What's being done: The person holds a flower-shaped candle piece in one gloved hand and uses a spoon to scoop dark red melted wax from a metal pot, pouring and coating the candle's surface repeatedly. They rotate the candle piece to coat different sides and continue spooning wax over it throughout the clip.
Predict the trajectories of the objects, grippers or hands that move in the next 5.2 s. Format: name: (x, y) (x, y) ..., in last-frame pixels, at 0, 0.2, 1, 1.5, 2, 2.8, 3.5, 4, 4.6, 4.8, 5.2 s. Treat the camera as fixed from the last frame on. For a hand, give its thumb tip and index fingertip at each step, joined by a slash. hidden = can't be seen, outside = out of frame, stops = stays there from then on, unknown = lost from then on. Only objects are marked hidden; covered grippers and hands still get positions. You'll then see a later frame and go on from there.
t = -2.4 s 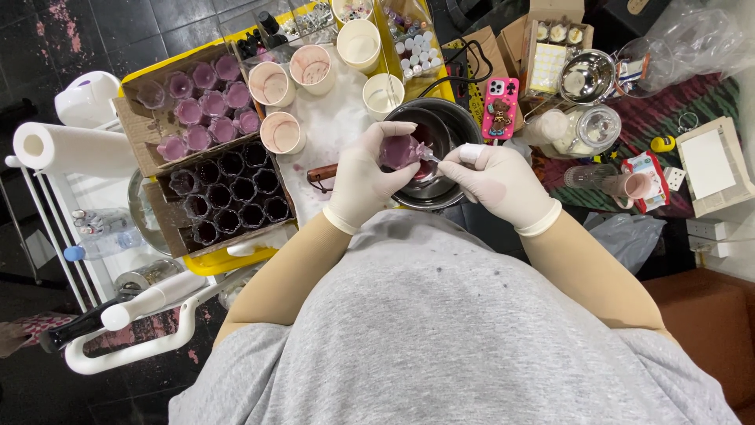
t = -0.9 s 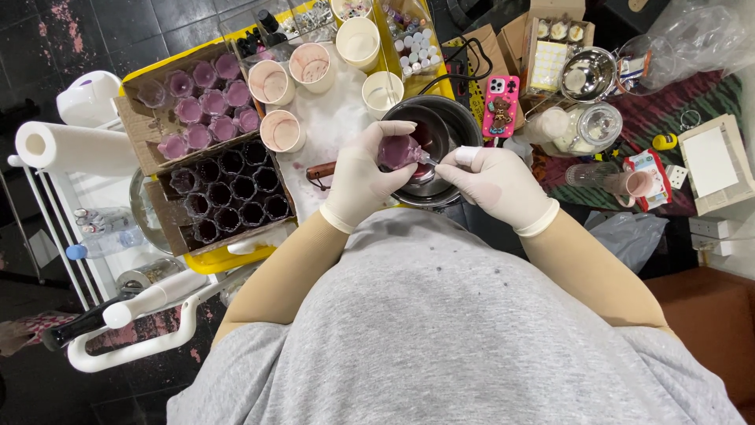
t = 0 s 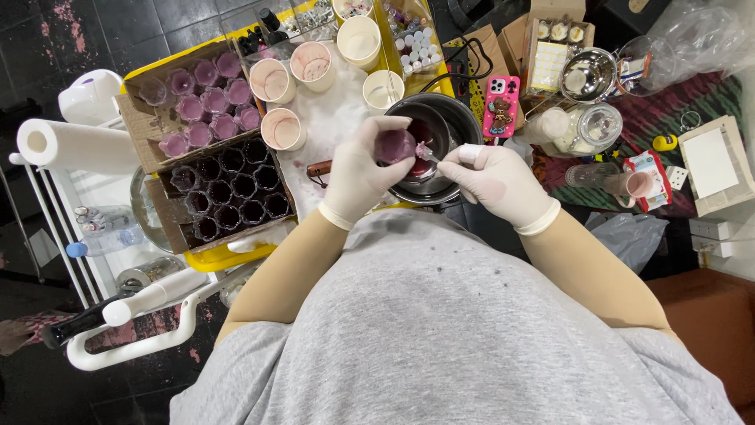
long metal spoon: (433, 158) (432, 160) (431, 158) (426, 158) (430, 162) (435, 148) (449, 150) (449, 146) (438, 141) (432, 142) (427, 146)
left hand: (414, 160)/(407, 126) (403, 154)/(397, 113) (413, 165)/(410, 127) (417, 169)/(415, 133) (413, 166)/(409, 129) (412, 163)/(407, 126) (406, 163)/(406, 124) (419, 173)/(401, 123) (428, 169)/(414, 121) (426, 164)/(413, 120) (419, 166)/(417, 126)
right hand: (444, 166)/(440, 177) (442, 166)/(438, 177) (440, 166)/(439, 177) (436, 166)/(433, 179) (438, 167)/(434, 178) (444, 157)/(441, 166) (456, 159)/(452, 168) (459, 164)/(446, 156) (456, 155)/(451, 139) (450, 157)/(445, 141) (445, 159)/(436, 143)

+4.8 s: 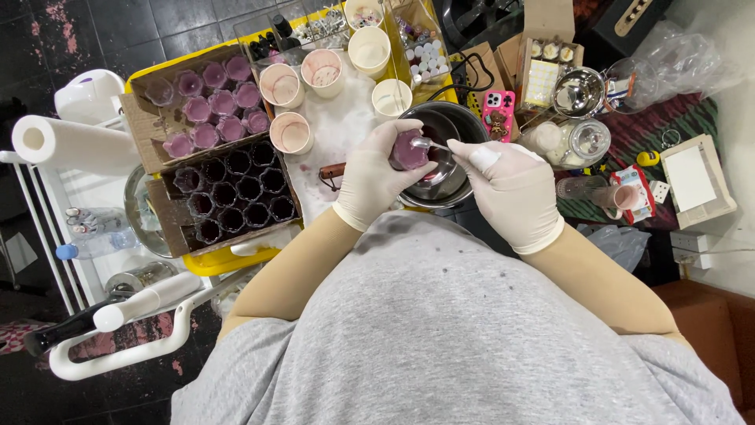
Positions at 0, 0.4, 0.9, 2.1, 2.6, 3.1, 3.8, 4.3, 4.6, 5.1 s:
long metal spoon: (439, 146) (434, 150) (430, 143) (418, 140) (415, 136) (433, 145) (427, 144) (424, 149) (414, 146) (412, 150)
left hand: (431, 168)/(419, 124) (424, 170)/(423, 131) (423, 164)/(417, 128) (412, 163)/(409, 128) (408, 158)/(405, 124) (400, 144)/(401, 134) (407, 155)/(415, 133) (405, 158)/(411, 134) (405, 155)/(410, 135) (403, 154)/(402, 136)
right hand: (456, 161)/(452, 145) (451, 163)/(443, 147) (457, 173)/(440, 134) (456, 152)/(431, 136) (448, 147)/(425, 134) (453, 155)/(440, 144) (443, 157)/(438, 144) (437, 161)/(433, 146) (438, 159)/(418, 148) (438, 163)/(419, 140)

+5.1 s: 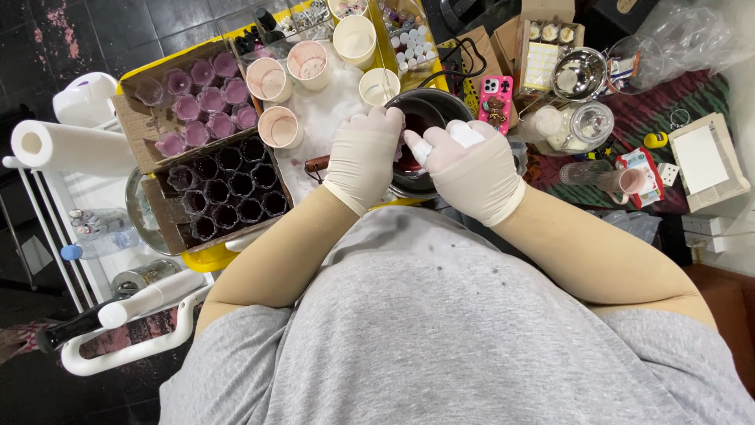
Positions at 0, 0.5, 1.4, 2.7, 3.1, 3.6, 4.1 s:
purple flower-shaped candle cup: (398, 150) (394, 146) (389, 140) (384, 143) stops
long metal spoon: (402, 144) (407, 143) (432, 138) (440, 150) (445, 152) (435, 144) (428, 145)
left hand: (395, 148)/(393, 130) (395, 137)/(391, 128) (374, 141)/(379, 124) (368, 149)/(374, 126) (373, 151)/(376, 129) (371, 152)/(374, 129) (370, 157)/(374, 135)
right hand: (429, 156)/(408, 133) (438, 154)/(415, 136) (439, 146)/(444, 138) (470, 159)/(457, 153) (475, 160)/(462, 148) (465, 151)/(461, 150) (454, 148)/(440, 137)

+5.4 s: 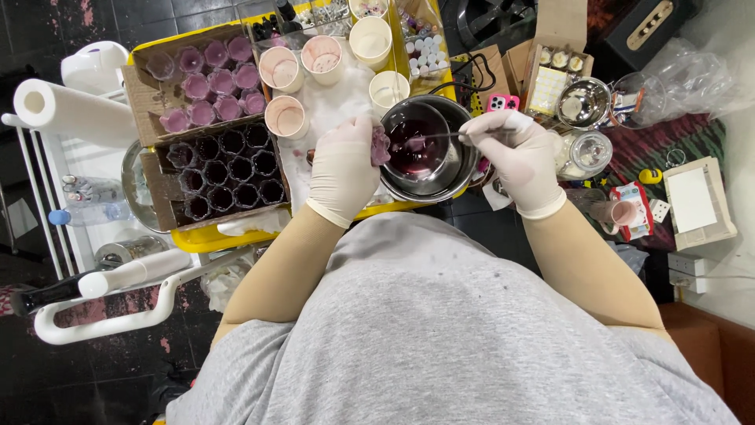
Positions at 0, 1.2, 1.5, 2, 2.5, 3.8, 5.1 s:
purple flower-shaped candle cup: (379, 146) (381, 144) (376, 146) (370, 147) (368, 151) stops
long metal spoon: (446, 135) (447, 126) (437, 144) (441, 146) stops
left hand: (373, 156)/(376, 132) (375, 156)/(378, 132) (371, 152)/(372, 130) (367, 155)/(369, 132) (359, 164)/(367, 139) stops
right hand: (477, 137)/(473, 130) (480, 117)/(477, 112) (462, 152)/(459, 145) (481, 145)/(474, 136) (475, 150)/(470, 138) (473, 134)/(466, 125) (465, 129)/(458, 120)

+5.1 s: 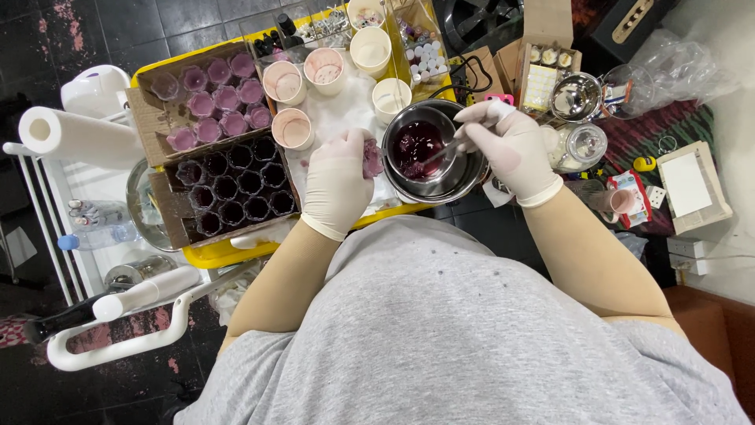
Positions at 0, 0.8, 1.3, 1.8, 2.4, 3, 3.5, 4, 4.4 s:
purple flower-shaped candle cup: (370, 158) (369, 159) (369, 160) (370, 161) (367, 163) (367, 164) (367, 164) (374, 153) (402, 140)
long metal spoon: (445, 150) (448, 138) (447, 143) (447, 141) (450, 134) (448, 133) (448, 131) (460, 123) (460, 145)
left hand: (362, 168)/(369, 145) (363, 170)/(368, 145) (363, 166)/(369, 145) (365, 170)/(370, 146) (368, 166)/(366, 149) (364, 170)/(367, 151) (363, 172)/(367, 154) (370, 164)/(373, 139) (414, 152)/(409, 128)
right hand: (470, 127)/(462, 119) (475, 116)/(465, 108) (467, 122)/(456, 116) (468, 118)/(458, 111) (464, 120)/(453, 114) (477, 118)/(465, 104) (485, 112)/(476, 99) (514, 106)/(508, 95) (517, 167)/(507, 173)

